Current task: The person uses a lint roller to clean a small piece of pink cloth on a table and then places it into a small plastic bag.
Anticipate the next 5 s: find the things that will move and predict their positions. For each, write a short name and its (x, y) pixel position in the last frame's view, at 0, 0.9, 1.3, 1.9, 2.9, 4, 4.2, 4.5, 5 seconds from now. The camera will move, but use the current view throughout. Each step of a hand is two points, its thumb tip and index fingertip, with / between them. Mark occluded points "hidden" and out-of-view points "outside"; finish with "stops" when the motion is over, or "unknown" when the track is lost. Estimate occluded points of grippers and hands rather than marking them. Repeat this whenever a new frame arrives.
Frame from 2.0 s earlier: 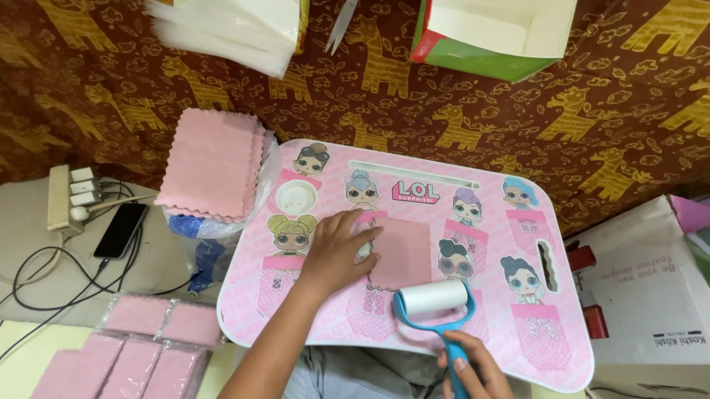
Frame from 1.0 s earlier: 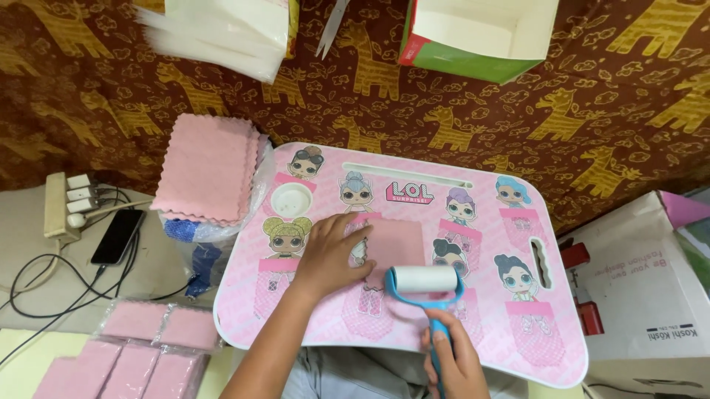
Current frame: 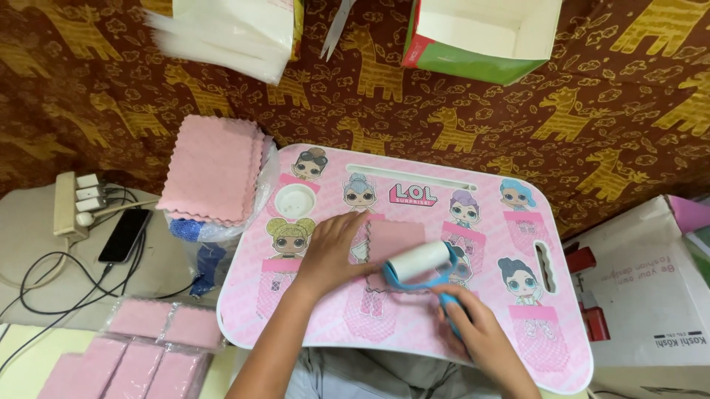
blue-handled lint roller: (425, 275) (447, 293) (397, 259) (442, 299) (436, 305) (422, 270) (400, 231) (413, 254) (429, 268)
left hand: (374, 270)/(366, 212) (369, 253)/(374, 235) (359, 245)/(373, 230) (375, 261)/(373, 230) (372, 265)/(375, 232) (375, 272)/(367, 214) (378, 276)/(367, 210) (375, 275)/(367, 212) (375, 277)/(373, 232)
right hand: (448, 305)/(432, 290) (483, 326)/(464, 314) (431, 275)/(414, 274) (471, 334)/(454, 320) (455, 349)/(443, 326) (442, 304)/(429, 289) (420, 256)/(405, 246) (430, 287)/(418, 273) (435, 304)/(426, 283)

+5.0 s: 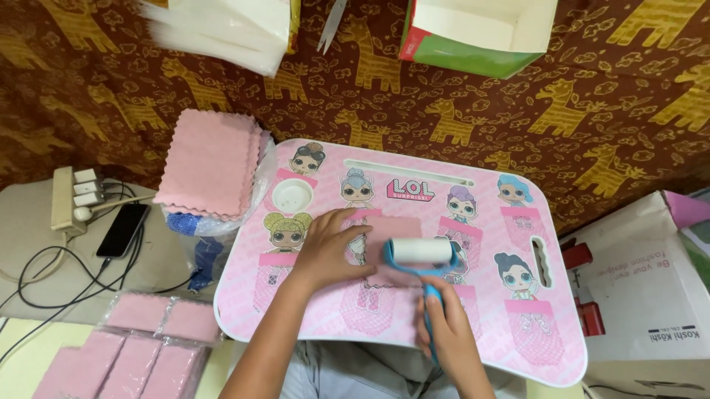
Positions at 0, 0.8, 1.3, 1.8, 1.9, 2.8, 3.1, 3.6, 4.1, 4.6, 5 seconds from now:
blue-handled lint roller: (424, 265) (440, 301) (393, 254) (440, 300) (434, 292) (434, 298) (423, 267) (424, 260) (417, 258) (410, 246) (441, 285)
left hand: (371, 273)/(369, 229) (366, 251)/(370, 230) (357, 244)/(369, 233) (368, 250)/(369, 229) (367, 250)/(369, 229) (370, 252)/(371, 225) (370, 258)/(370, 225) (372, 259)/(370, 224) (374, 265)/(363, 207) (374, 266)/(365, 211) (368, 249)/(370, 231)
right hand: (429, 300)/(421, 279) (470, 340)/(455, 325) (426, 275)/(411, 272) (470, 333)/(455, 323) (464, 326)/(448, 315) (462, 337)/(448, 319) (432, 303)/(423, 281) (436, 297)/(425, 277) (438, 286)/(422, 273) (432, 273)/(413, 264) (479, 311)/(461, 308)

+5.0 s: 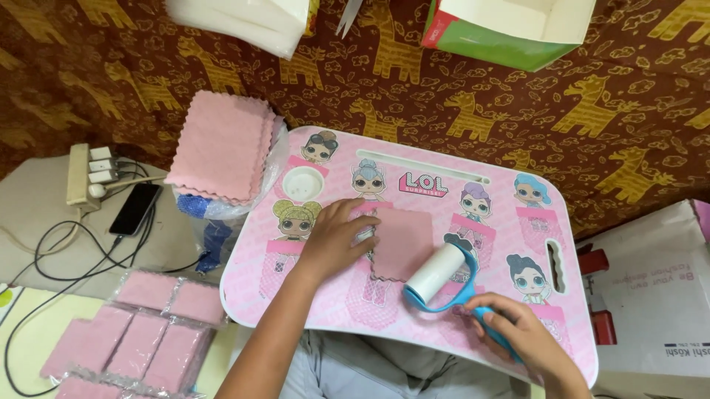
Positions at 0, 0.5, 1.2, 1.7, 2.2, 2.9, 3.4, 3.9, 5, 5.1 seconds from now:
blue-handled lint roller: (448, 284) (405, 253) (437, 254) (437, 271) (487, 243) (482, 185) (484, 187) (484, 187) (447, 274) (449, 295)
small pink scalloped cloth: (402, 245) (402, 245) (402, 245) (402, 245) (402, 245) (416, 250) (406, 247) (432, 241) (392, 257) (392, 257)
left hand: (375, 243)/(378, 224) (365, 234)/(379, 224) (382, 258)/(381, 224) (381, 255)/(377, 222) (378, 239)/(382, 222) (421, 252)/(442, 251) (421, 239)/(439, 239) (403, 237)/(410, 236) (357, 262)/(365, 237) (357, 261)/(364, 237)
right hand: (487, 314)/(467, 309) (444, 270)/(427, 274) (443, 288)/(432, 268) (444, 312)/(435, 290) (491, 287)/(483, 265) (478, 214)/(472, 201) (480, 213)/(471, 203) (480, 212)/(474, 201) (484, 310)/(468, 300) (486, 331)/(470, 322)

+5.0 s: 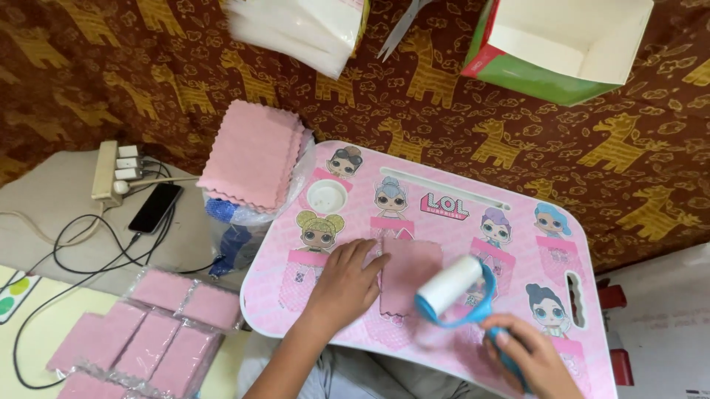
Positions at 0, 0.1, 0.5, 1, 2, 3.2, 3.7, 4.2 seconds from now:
blue-handled lint roller: (460, 298) (460, 319) (431, 290) (411, 264) (434, 270) (450, 329) (406, 273) (441, 327)
left hand: (375, 278)/(385, 255) (375, 278)/(384, 254) (375, 278)/(380, 250) (361, 272)/(374, 236) (385, 289)/(379, 249) (385, 284)/(380, 248) (364, 270)/(382, 249) (361, 273)/(379, 252)
right hand: (498, 337)/(481, 327) (497, 360)/(480, 349) (458, 321)/(443, 311) (435, 290)/(420, 282) (441, 309)/(432, 286) (479, 383)/(464, 360) (437, 300)/(419, 297) (468, 377)/(453, 358)

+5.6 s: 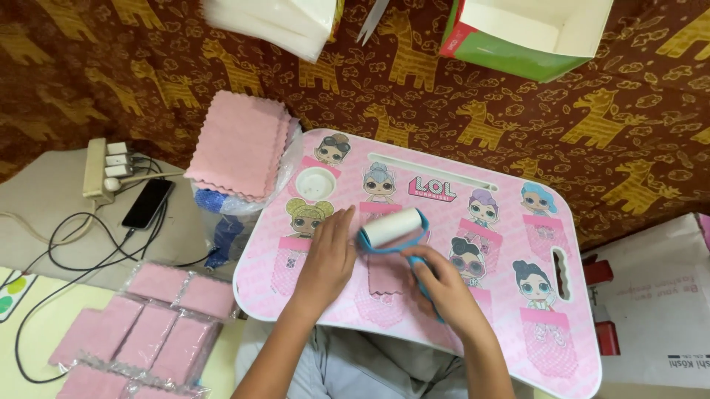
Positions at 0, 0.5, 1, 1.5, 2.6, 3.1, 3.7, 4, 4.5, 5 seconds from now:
blue-handled lint roller: (398, 239) (412, 269) (422, 276) (423, 263) (430, 281) (388, 235) (434, 291) (420, 265) (424, 279) (402, 242)
left hand: (351, 246)/(352, 211) (364, 254)/(371, 231) (373, 261)/(370, 230) (373, 262)/(368, 230) (353, 250)/(370, 230) (346, 245)/(349, 208) (366, 250)/(370, 229) (364, 251)/(369, 227) (359, 252)/(368, 229) (352, 249)/(359, 218)
right hand: (415, 266)/(402, 255) (431, 306)/(418, 291) (428, 318)/(419, 296) (434, 302)/(424, 282) (468, 306)/(448, 304) (418, 258)/(397, 248) (466, 327)/(447, 314) (432, 307)/(422, 282) (438, 324)/(428, 300) (426, 265)/(409, 259)

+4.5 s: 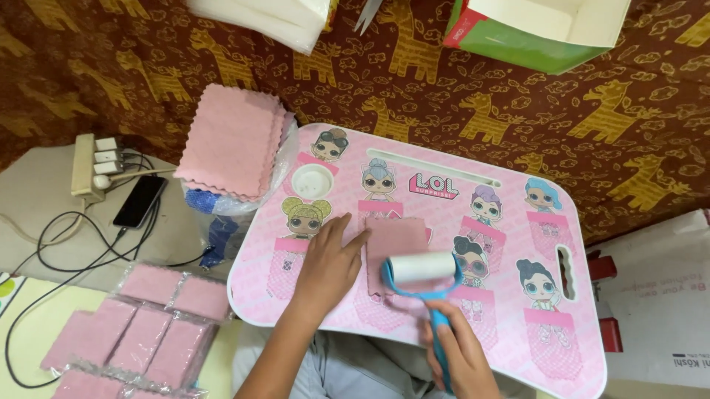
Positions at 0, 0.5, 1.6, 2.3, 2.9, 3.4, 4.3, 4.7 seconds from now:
blue-handled lint roller: (425, 282) (403, 244) (386, 232) (429, 298) (417, 251) (455, 316) (562, 11) (547, 27)
left hand: (358, 254)/(367, 231) (350, 252)/(357, 219) (343, 248)/(346, 210) (362, 256)/(368, 232) (360, 255)/(366, 230) (372, 263)/(366, 233) (373, 263)/(368, 232) (376, 267)/(371, 234)
right hand: (439, 328)/(429, 303) (427, 268)/(410, 262) (413, 253)/(393, 244) (449, 345)/(435, 322) (427, 287)/(414, 267) (469, 381)/(469, 350) (611, 50)/(596, 18) (448, 202)/(416, 189)

